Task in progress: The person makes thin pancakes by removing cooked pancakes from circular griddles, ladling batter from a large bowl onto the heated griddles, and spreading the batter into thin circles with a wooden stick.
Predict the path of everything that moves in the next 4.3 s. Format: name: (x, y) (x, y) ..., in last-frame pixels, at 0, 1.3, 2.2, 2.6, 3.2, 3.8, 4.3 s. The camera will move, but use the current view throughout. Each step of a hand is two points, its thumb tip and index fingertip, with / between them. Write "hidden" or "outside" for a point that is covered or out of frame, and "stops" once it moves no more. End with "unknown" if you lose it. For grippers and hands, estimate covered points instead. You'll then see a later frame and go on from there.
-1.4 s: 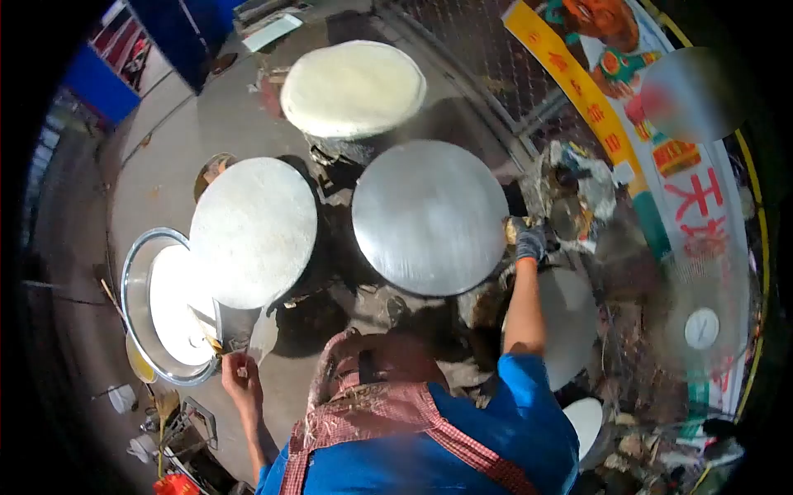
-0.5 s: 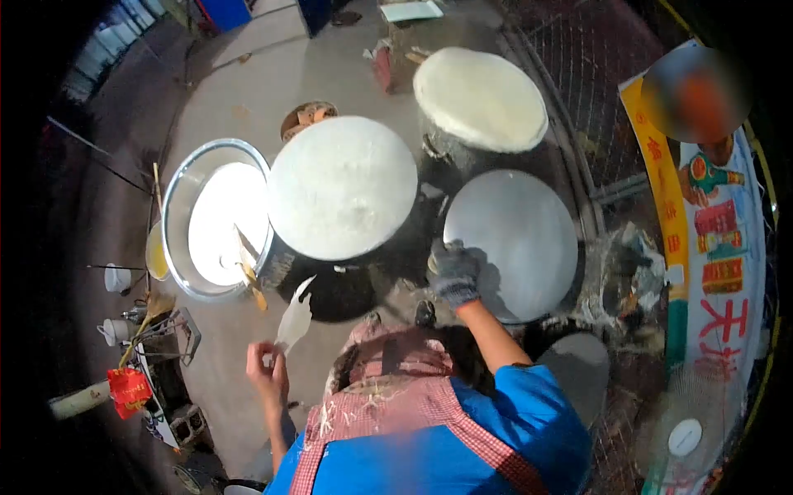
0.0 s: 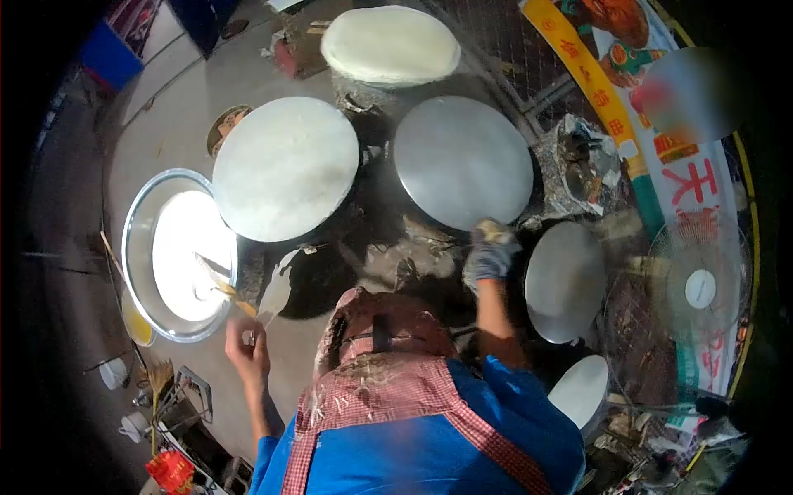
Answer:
yellowish greasy wiping rag: (493, 231) (581, 181) stops
large torn pancake scrap: (275, 292) (650, 195) (595, 467) outside outside (546, 492) hidden
small torn pancake scrap: hidden hidden (551, 396) (549, 433) (526, 426) (554, 445) outside
left hand: (258, 326)/(254, 324) (486, 212)/(484, 202) (542, 403)/(544, 403) (541, 439)/(541, 437) (521, 429)/(524, 425) (538, 457)/(544, 453) outside
right hand: (479, 237)/(496, 230) (546, 221)/(538, 210) (524, 440)/(526, 435) (514, 481)/(516, 478) outside (526, 488)/(529, 491) (425, 487)/(421, 485)

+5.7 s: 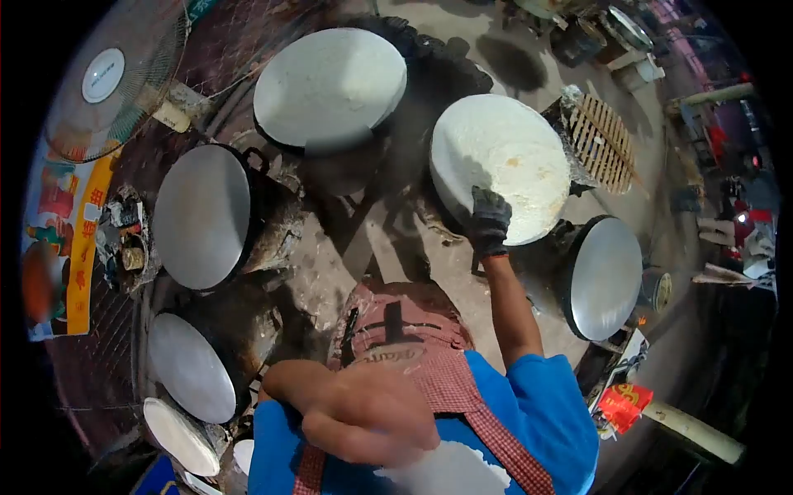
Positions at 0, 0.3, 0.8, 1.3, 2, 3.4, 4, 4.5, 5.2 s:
small torn pancake scrap: (449, 473) (411, 483) (354, 475) (459, 478) (706, 264) hidden hidden hidden hidden
round thin cooked pancake: (501, 167) (499, 168) (509, 153) (562, 109) (597, 135) hidden hidden hidden hidden
metal ladle with white handle: hidden hidden hidden hidden hidden (395, 472) (415, 494) (424, 493) (426, 494)
wooden spreading stick: hidden hidden hidden hidden hidden (384, 463) (377, 489) (386, 494) (418, 486)
left hand: (394, 454)/(410, 453) (369, 472)/(376, 469) (327, 440)/(315, 437) (421, 454)/(425, 469) (688, 261)/(696, 253) (377, 471)/(378, 465) (416, 477)/(417, 477) (435, 482)/(435, 477) (440, 487)/(443, 484)
right hand: (466, 206)/(476, 191) (477, 214)/(481, 205) (524, 178)/(529, 173) (607, 86)/(612, 82) (619, 185)/(624, 183) (387, 453)/(384, 452) (360, 479)/(351, 472) (376, 487)/(364, 485) (421, 483)/(411, 477)

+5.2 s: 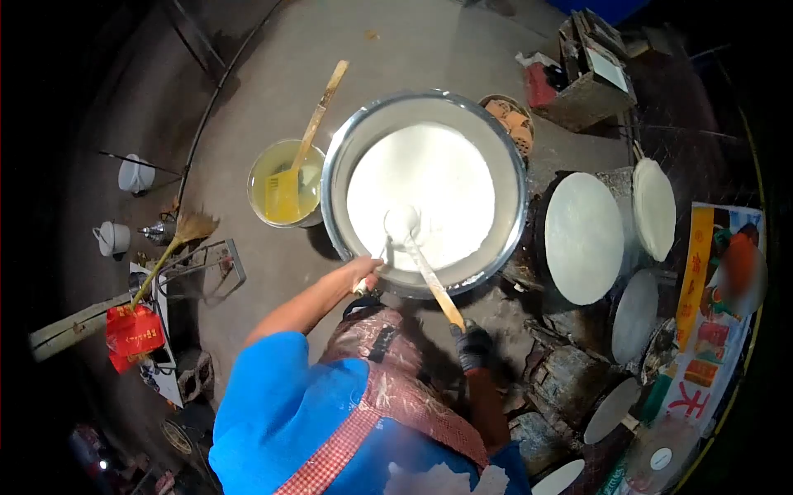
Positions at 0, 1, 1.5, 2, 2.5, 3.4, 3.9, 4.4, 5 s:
metal ladle with white handle: (395, 233) (451, 219) (616, 367) outside outside outside outside outside (527, 476)
wooden spreading stick: (434, 282) (472, 290) (537, 386) (454, 489) outside outside outside outside outside
left hand: (381, 260)/(379, 270) (401, 246)/(403, 252) (571, 368)/(578, 362) outside outside (528, 481)/(528, 487) (529, 476)/(530, 483) (523, 478)/(526, 483) (521, 466)/(529, 464)
right hand: (452, 325)/(465, 325) (468, 356)/(478, 355) (487, 431)/(490, 427) outside outside outside outside outside outside

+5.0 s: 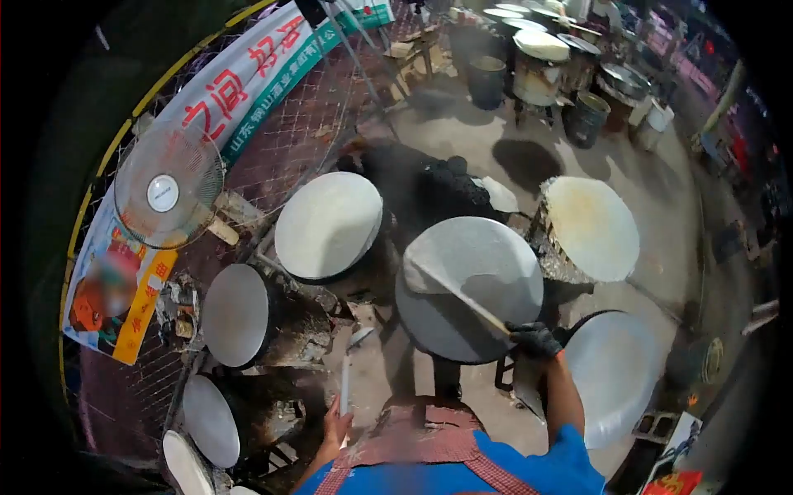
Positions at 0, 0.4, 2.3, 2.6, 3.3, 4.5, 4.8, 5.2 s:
metal ladle with white handle: (349, 353) (341, 367) (302, 391) (291, 394) (335, 388) (337, 374) (338, 367) (375, 320)
wooden spreading stick: (461, 297) (460, 311) (447, 365) (421, 368) (458, 360) (485, 324) (536, 294) (492, 319)
left hand: (353, 414)/(343, 394) (351, 425)/(337, 407) (300, 445)/(296, 425) (289, 447)/(297, 437) (328, 445)/(327, 449) (331, 429)/(332, 427) (331, 419)/(334, 416) (369, 371)/(365, 368)
right hand: (514, 334)/(510, 323) (520, 330)/(514, 320) (446, 422)/(455, 411) (433, 406)/(438, 401) (479, 389)/(492, 381) (484, 381)/(484, 380) (520, 354)/(525, 348) (513, 379)/(522, 371)

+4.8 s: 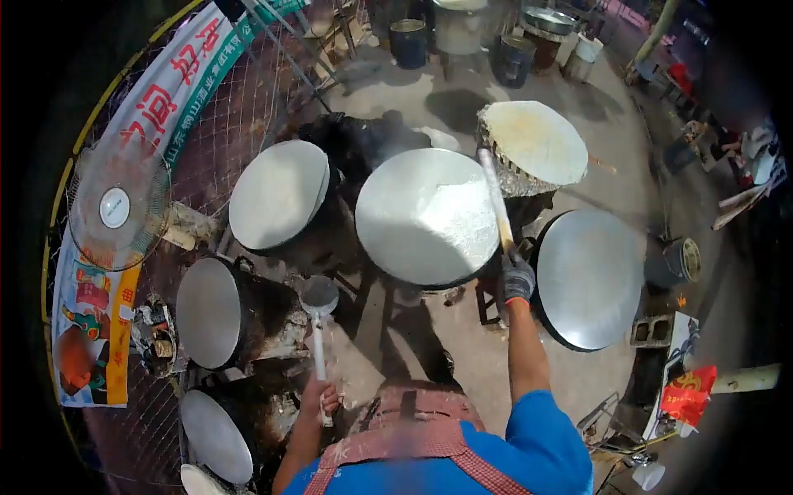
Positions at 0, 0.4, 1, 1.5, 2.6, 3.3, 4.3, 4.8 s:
metal ladle with white handle: (318, 318) (343, 254) (352, 285) (306, 354) outside hidden (524, 430) (622, 273)
wooden spreading stick: (496, 202) (459, 231) (419, 273) (484, 276) outside outside (564, 395) (641, 311)
left hand: (325, 377)/(327, 374) (349, 310)/(345, 308) (347, 340)/(360, 334) (323, 395)/(339, 396) outside unknown
right hand: (497, 263)/(501, 258) (498, 286)/(504, 277) (459, 331)/(468, 318) (438, 310)/(444, 297) outside outside (609, 418)/(610, 409) (638, 365)/(645, 350)

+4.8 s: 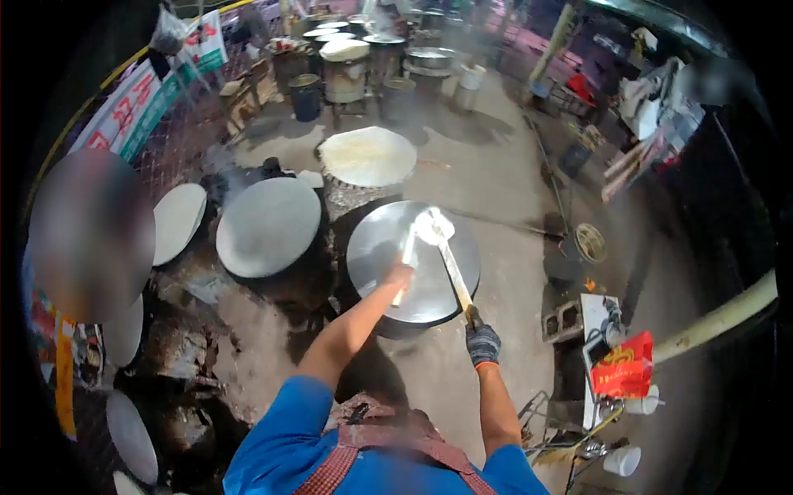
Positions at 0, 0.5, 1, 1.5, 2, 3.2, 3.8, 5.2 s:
metal ladle with white handle: (416, 235) (383, 182) (331, 274) (332, 278) (318, 306) (300, 346) (295, 362) (269, 379)
wooden spreading stick: (454, 269) (463, 256) (425, 253) (439, 248) (411, 255) (416, 259) (391, 231) (436, 320)
left hand: (407, 269)/(404, 252) (373, 241)/(368, 213) (318, 336)/(312, 311) (323, 341)/(314, 317) (332, 364)/(319, 350) (332, 396)/(317, 386) (333, 407)/(321, 401) (280, 443)/(276, 421)
right hand: (473, 327)/(477, 310) (456, 291)/(457, 291) (441, 291)/(442, 286) (443, 291)/(442, 290) (448, 296)/(446, 289) (461, 268)/(455, 259) (447, 249)/(443, 249) (435, 378)/(439, 373)

